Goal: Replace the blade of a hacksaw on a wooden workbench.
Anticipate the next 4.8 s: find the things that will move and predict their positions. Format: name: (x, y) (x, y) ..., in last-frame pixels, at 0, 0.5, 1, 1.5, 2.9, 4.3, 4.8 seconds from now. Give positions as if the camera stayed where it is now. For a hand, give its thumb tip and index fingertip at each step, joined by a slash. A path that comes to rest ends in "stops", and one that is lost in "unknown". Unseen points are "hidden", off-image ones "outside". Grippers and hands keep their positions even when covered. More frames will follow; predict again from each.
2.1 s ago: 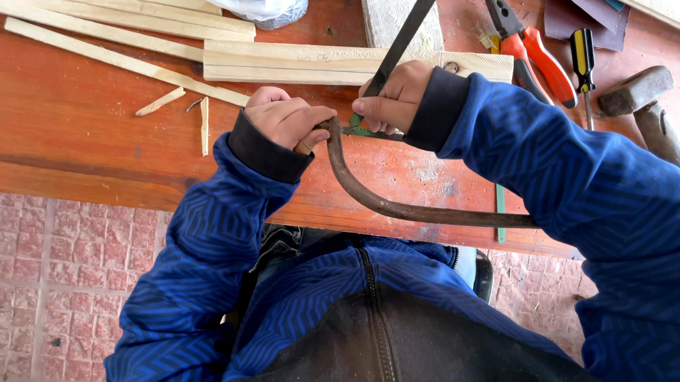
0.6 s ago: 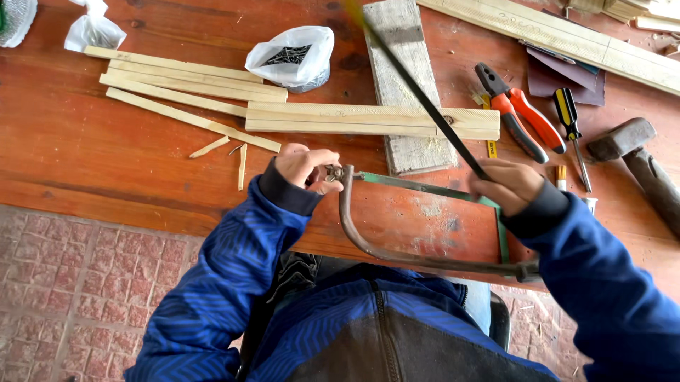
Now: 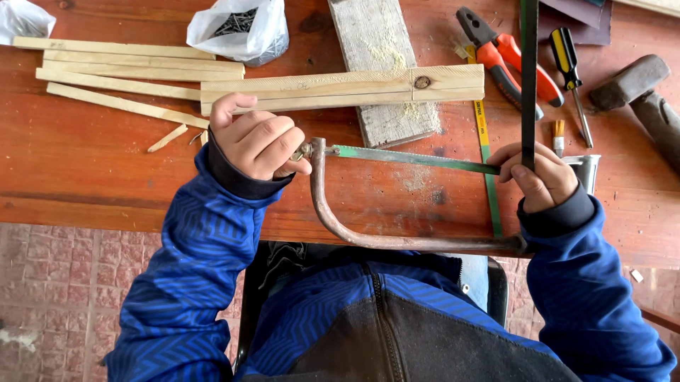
metal hacksaw frame: (436, 244) (431, 238) (427, 238) (430, 238) (429, 236) (425, 236) (423, 236)
dark hacksaw blade with yellow-green end: (529, 64) (515, 74) (509, 81) (538, 86) (527, 78) (514, 80) (509, 77)
left hand: (311, 170)/(293, 139) (305, 146)/(288, 155) (298, 134)/(293, 172) (295, 148)/(302, 146) (293, 140)/(288, 164) (305, 164)/(295, 146) (299, 131)/(307, 144)

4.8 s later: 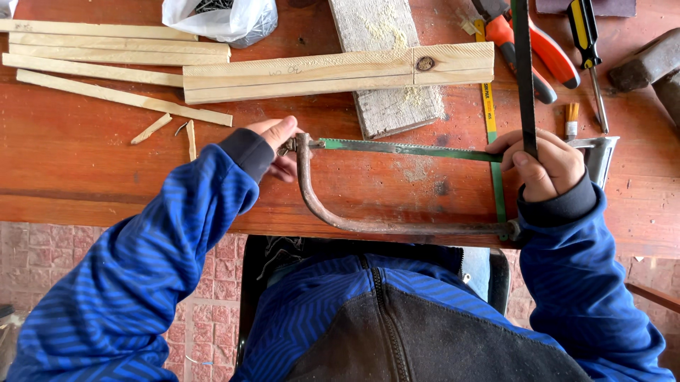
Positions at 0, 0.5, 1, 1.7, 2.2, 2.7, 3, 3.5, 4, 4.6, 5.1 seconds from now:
metal hacksaw frame: (425, 228) (426, 228) (425, 227) (421, 223) (402, 230) (396, 226) (399, 226) (394, 227) (396, 228) (409, 232) (416, 225)
worn green hacksaw blade with yellow tip: (427, 151) (428, 152) (427, 151) (377, 142) (495, 158) (484, 156) (481, 157) (470, 157) (475, 158) (328, 150) (330, 149)
dark hacksaw blade with yellow-green end: (523, 53) (516, 56) (510, 56) (474, 63) (326, 33) (333, 37) (345, 44) (351, 50) (356, 45) (309, 54) (317, 44)
left hand: (292, 117)/(302, 129) (304, 130)/(318, 142) (305, 129)/(320, 143) (304, 126)/(320, 133) (291, 143)/(289, 141) (281, 138)/(280, 132) (296, 152)/(296, 140) (298, 149)/(297, 144) (301, 144)/(300, 142) (310, 147)/(307, 136) (317, 148)/(313, 139)
right hand: (520, 153)/(508, 170) (517, 152)/(506, 169) (515, 154)/(504, 168) (392, 159)/(386, 143) (312, 140)/(310, 124) (310, 141)/(307, 138) (306, 144)/(309, 140) (307, 148)/(312, 147) (310, 145)/(318, 145) (301, 156)/(293, 149) (298, 174)/(285, 132)

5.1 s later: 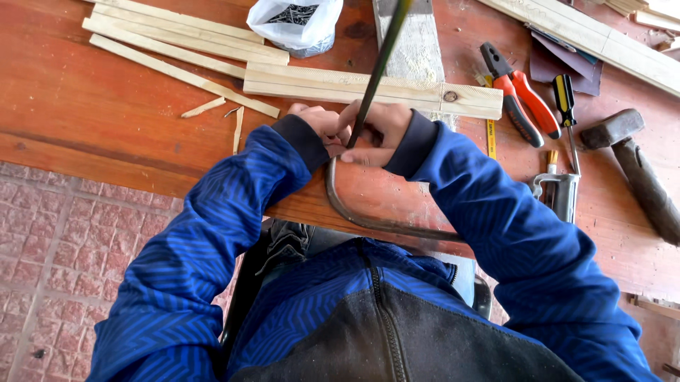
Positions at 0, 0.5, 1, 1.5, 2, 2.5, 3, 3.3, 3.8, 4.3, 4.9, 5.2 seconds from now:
worn green hacksaw blade with yellow tip: (394, 161) (435, 166) stops
dark hacksaw blade with yellow-green end: (384, 58) (390, 88) (372, 49) (376, 63) (365, 98) (379, 61) (362, 55) (390, 79) (391, 46) (384, 45) (420, 61) (408, 50)
left hand: (346, 152)/(344, 144) (348, 154)/(337, 149) (345, 154)/(336, 147) (351, 152)/(345, 151) (351, 156)/(340, 147) (341, 155)/(338, 147) (349, 151)/(346, 144) (349, 147)/(350, 138) (345, 133)/(342, 134) (351, 145)/(337, 139) (351, 148)/(344, 136) (346, 140)/(337, 139)
right hand: (343, 161)/(337, 125) (342, 138)/(335, 141) (350, 125)/(335, 124) (351, 133)/(345, 136) (335, 147)/(334, 140) (346, 128)/(346, 126) (341, 130)/(343, 128) (342, 154)/(339, 139) (347, 113)/(358, 103) (353, 108)/(329, 96) (354, 110)/(345, 104) (360, 105)/(359, 92)

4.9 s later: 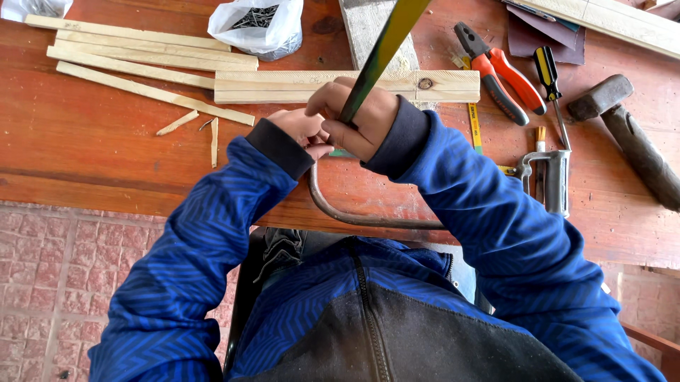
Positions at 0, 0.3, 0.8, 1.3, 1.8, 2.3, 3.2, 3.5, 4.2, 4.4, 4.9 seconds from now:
dark hacksaw blade with yellow-green end: (380, 58) (369, 48) (488, 49) (550, 71) (552, 67) (548, 67) (573, 81) (581, 90) (544, 102) (470, 132) (434, 155)
small metal pin: hidden hidden hidden hidden hidden hidden (235, 145) (246, 152) (261, 142) stops
left hand: (333, 149)/(324, 139) (326, 143)/(315, 143) (323, 153)/(322, 153) (326, 136)/(329, 152) (331, 142)/(327, 150) (330, 142)/(326, 151) (235, 152)/(231, 145) (242, 158)/(240, 150) (260, 148)/(255, 142) (260, 150)/(254, 139) (341, 204)/(336, 186)
right hand: (320, 116)/(311, 110) (328, 109)/(325, 96) (427, 73)/(417, 53) (474, 99)/(465, 84) (471, 100)/(464, 88) (468, 99)/(464, 89) (527, 97)/(510, 94) (538, 109)/(522, 107) (525, 128)/(522, 126) (486, 150)/(487, 145) (440, 167)/(439, 153)

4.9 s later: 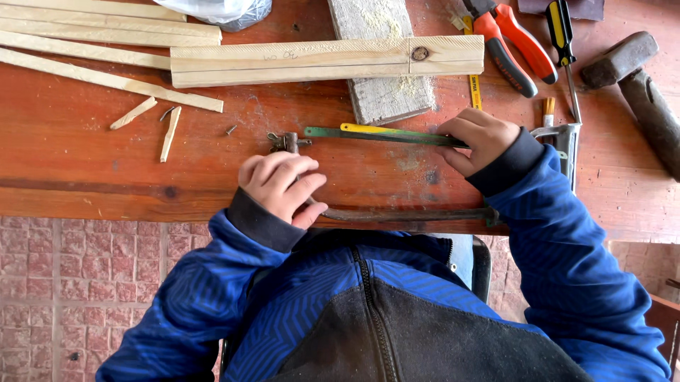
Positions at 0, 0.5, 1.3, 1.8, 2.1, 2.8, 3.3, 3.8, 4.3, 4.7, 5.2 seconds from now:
metal hacksaw frame: (420, 215) (419, 218) (419, 220) (451, 220) (451, 220) (446, 224) (454, 239) (443, 235) (444, 229) (444, 229) (436, 232)
worn green hacksaw blade with yellow tip: (324, 133) (323, 137) (414, 145) (414, 145) (414, 145) (408, 151) (428, 168) (420, 166) (392, 147) stops
dark hacksaw blade with yellow-green end: (430, 138) (433, 141) (497, 85) (587, 133) (617, 158) (599, 138) stops
bright yellow and green hacksaw blade: (476, 98) (476, 98) (476, 98) (476, 98) (476, 98) (457, 148) (465, 146) (541, 70) (530, 108) (432, 131) (447, 157)
left hand: (327, 200)/(321, 181) (331, 217)/(316, 204) (332, 205)/(323, 206) (410, 174)/(403, 171) (478, 109)/(494, 100) (469, 117)/(470, 128) (476, 125)/(476, 131) (575, 71)/(553, 89) (571, 131)/(541, 143) (411, 108)/(424, 114) (318, 168)/(320, 145)
right hand: (437, 149)/(436, 133) (436, 148)/(435, 136) (504, 98)/(511, 100) (594, 143)/(605, 141) (608, 164)/(628, 157) (539, 184)/(577, 145) (570, 214)/(622, 180) (567, 201)/(598, 165) (643, 173)/(643, 143) (502, 173)/(482, 150) (520, 167)/(500, 153)

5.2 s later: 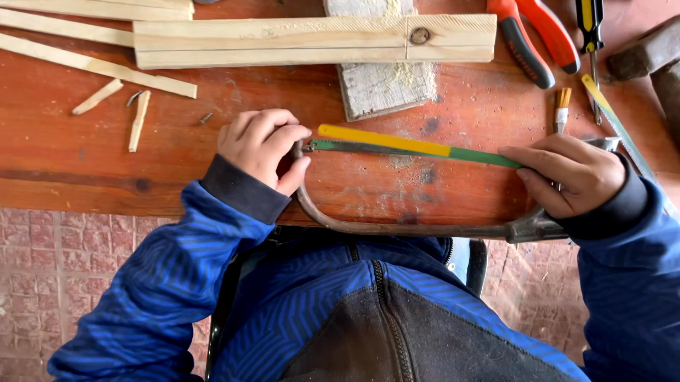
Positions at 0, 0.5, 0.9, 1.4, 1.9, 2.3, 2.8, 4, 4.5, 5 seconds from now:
bright yellow and green hacksaw blade: (446, 151) (435, 156) (429, 155) (425, 152) (420, 153) (418, 156) (419, 157) (417, 158) (443, 170) (447, 176)
left hand: (303, 160)/(305, 135) (300, 153)/(305, 142) (298, 156)/(305, 143) (297, 154)/(302, 143) (296, 152)/(299, 145) (291, 160)/(294, 149) (294, 157)/(298, 145) (291, 153)/(294, 153) (287, 155)/(287, 151) (294, 164)/(291, 151)
right hand: (527, 165)/(506, 149) (517, 162)/(493, 151) (507, 160)/(484, 150) (496, 157)/(481, 145) (497, 156)/(475, 145) (498, 160)/(478, 150) (495, 160)/(477, 151) (495, 163)/(480, 153) (503, 166)/(487, 158) (508, 168)/(494, 163)

